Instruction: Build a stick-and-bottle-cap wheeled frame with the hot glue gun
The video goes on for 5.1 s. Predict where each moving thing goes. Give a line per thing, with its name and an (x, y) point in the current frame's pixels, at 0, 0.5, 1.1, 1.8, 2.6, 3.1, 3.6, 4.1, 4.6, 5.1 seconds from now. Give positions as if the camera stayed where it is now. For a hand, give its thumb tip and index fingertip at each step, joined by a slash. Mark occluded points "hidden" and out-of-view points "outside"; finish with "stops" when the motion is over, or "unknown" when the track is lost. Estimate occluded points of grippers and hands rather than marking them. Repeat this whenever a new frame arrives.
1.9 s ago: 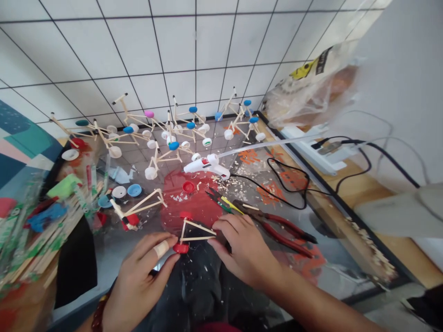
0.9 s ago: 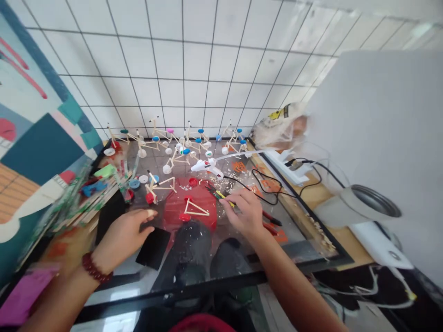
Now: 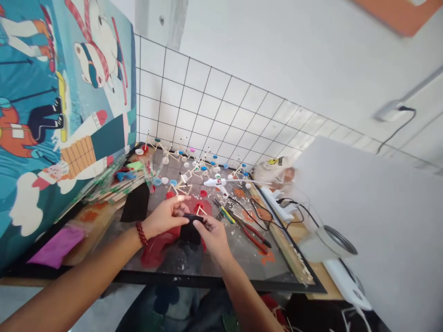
small black sheet: (191, 230) (192, 242) (185, 235) (193, 242) (193, 233) (198, 215) (197, 228) (197, 229) (193, 228) (193, 229)
yellow-and-green handled scissors: (226, 214) (224, 212) (241, 215) (238, 238) (242, 238) stops
left hand: (190, 223)/(193, 202) (199, 228)/(195, 226) (197, 294)/(206, 288) (201, 228)/(195, 227) (194, 222)/(191, 219) (192, 214)/(188, 207) (195, 221)/(192, 220) (192, 219)/(193, 217) (193, 216)/(190, 211) (194, 218)/(194, 212)
right hand: (194, 222)/(195, 227) (222, 218)/(220, 218) (239, 219)/(239, 221) (235, 237)/(237, 230) (196, 219)/(193, 217) (195, 224)/(196, 212) (197, 225)/(195, 224) (203, 222)/(200, 219) (203, 225)/(196, 216) (198, 223)/(197, 225)

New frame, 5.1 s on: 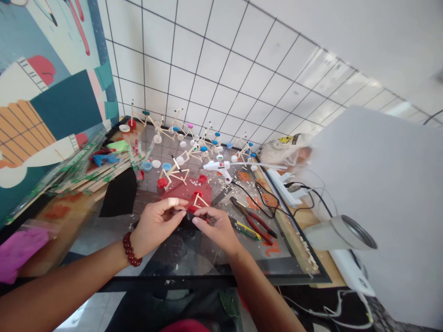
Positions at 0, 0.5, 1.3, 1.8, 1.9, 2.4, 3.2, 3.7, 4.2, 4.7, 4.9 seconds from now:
left hand: (188, 213)/(189, 205) (191, 216)/(189, 202) (186, 206)/(181, 188) (190, 216)/(186, 193) (190, 216)/(187, 194) (188, 217)/(186, 195) (189, 212)/(187, 195) (190, 213)/(189, 197) (191, 218)/(192, 203) (191, 214)/(188, 196) (190, 213)/(185, 194)
right hand: (194, 218)/(192, 218) (191, 221)/(190, 219) (197, 214)/(194, 221) (194, 218)/(196, 222) (194, 218)/(196, 224) (195, 215)/(197, 226) (195, 215)/(193, 219) (191, 218)/(193, 219) (194, 215)/(193, 223) (199, 211)/(196, 218) (203, 208)/(199, 217)

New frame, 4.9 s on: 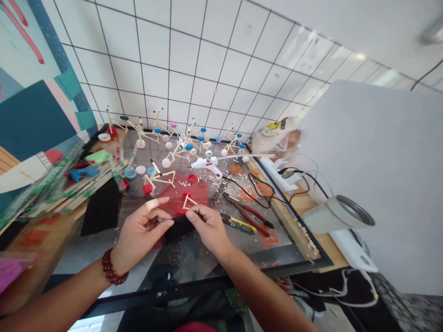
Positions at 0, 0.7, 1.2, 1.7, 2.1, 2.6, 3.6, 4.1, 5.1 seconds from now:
small black sheet: (180, 228) (179, 229) (174, 238) (176, 238) (176, 239) (177, 234) (176, 235) (180, 230) (176, 239)
left hand: (173, 220)/(169, 199) (173, 215)/(171, 199) (177, 224)/(174, 203) (177, 223)/(174, 203) (177, 224)/(174, 204) (176, 222)/(173, 205) (175, 221)/(173, 204) (172, 218)/(169, 199) (177, 224)/(176, 204)
right hand: (187, 212)/(186, 221) (188, 211)/(189, 221) (179, 221)/(182, 225) (181, 218)/(185, 226) (181, 218)/(188, 229) (185, 215)/(190, 226) (177, 232)/(180, 226) (189, 213)/(191, 222) (183, 216)/(191, 231)

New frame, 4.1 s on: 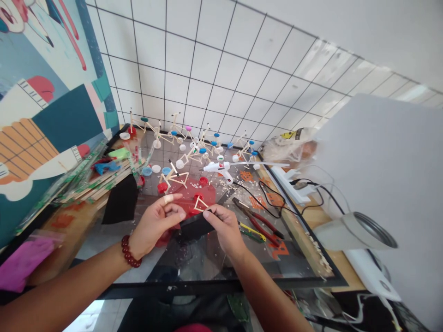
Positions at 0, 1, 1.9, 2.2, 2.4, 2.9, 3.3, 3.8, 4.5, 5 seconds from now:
small black sheet: (194, 228) (189, 236) (187, 234) (188, 231) (186, 236) (186, 237) (186, 236) (188, 228) (187, 235) (188, 236)
left hand: (188, 215)/(184, 198) (191, 222)/(189, 204) (189, 221)/(186, 198) (188, 219)/(185, 196) (190, 221)/(186, 199) (190, 224)/(188, 202) (190, 220)/(187, 202) (187, 215)/(183, 198) (190, 224)/(188, 204) (191, 225)/(189, 206)
right hand: (203, 213)/(204, 222) (197, 215)/(203, 230) (193, 222)/(193, 225) (195, 218)/(196, 227) (191, 223)/(193, 228) (193, 220)/(194, 230) (192, 220)/(190, 227) (197, 215)/(200, 220) (188, 229)/(192, 225) (195, 218)/(191, 221)

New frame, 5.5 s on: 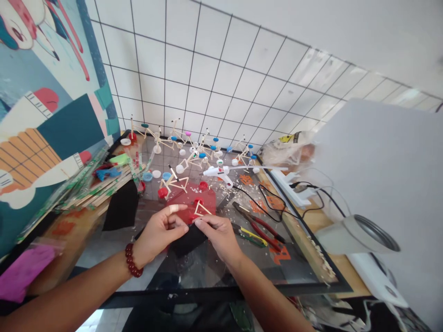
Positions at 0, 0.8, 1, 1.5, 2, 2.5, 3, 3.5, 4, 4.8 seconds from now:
small black sheet: (188, 241) (186, 245) (186, 243) (188, 230) (184, 241) (184, 240) (182, 234) (172, 234) (177, 231) (174, 229)
left hand: (191, 227)/(188, 207) (193, 232)/(188, 206) (192, 230)/(188, 205) (183, 216)/(175, 193) (184, 221)/(180, 192) (186, 223)/(183, 198) (183, 220)/(180, 196) (180, 224)/(185, 201) (187, 222)/(183, 197) (184, 221)/(180, 193)
right hand: (195, 221)/(192, 227) (193, 223)/(193, 232) (195, 221)/(194, 229) (199, 222)/(200, 227) (189, 229)/(189, 233) (186, 231)/(189, 236) (187, 230)/(191, 236) (204, 215)/(199, 216) (193, 229)/(192, 230) (245, 211)/(200, 202)

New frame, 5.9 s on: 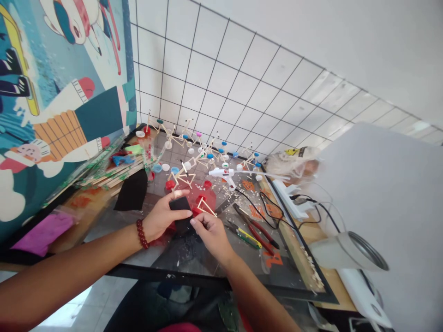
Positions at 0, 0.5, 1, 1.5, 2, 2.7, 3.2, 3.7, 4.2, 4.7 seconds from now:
small black sheet: (181, 214) (182, 218) (185, 225) (184, 225) (182, 219) (184, 211) (173, 203) (174, 206) stops
yellow-and-green handled scissors: (246, 237) (246, 237) (246, 237) (246, 237) (246, 237) (242, 236) (200, 238) (198, 237) (196, 234) (199, 236)
left hand: (193, 214)/(190, 193) (191, 208)/(187, 188) (191, 208)/(184, 187) (195, 216)/(191, 191) (191, 210)/(185, 185) (192, 208)/(184, 187) (178, 196)/(172, 192) (181, 200)/(178, 196) (186, 209)/(187, 200) (188, 208)/(186, 199)
right hand: (191, 220)/(196, 230) (191, 221)/(196, 237) (192, 223)/(200, 237) (190, 226)/(199, 236) (186, 222)/(191, 231) (249, 244)/(244, 238) (206, 240)/(192, 240) (202, 234)/(190, 236) (200, 231)/(189, 235) (203, 232)/(190, 238)

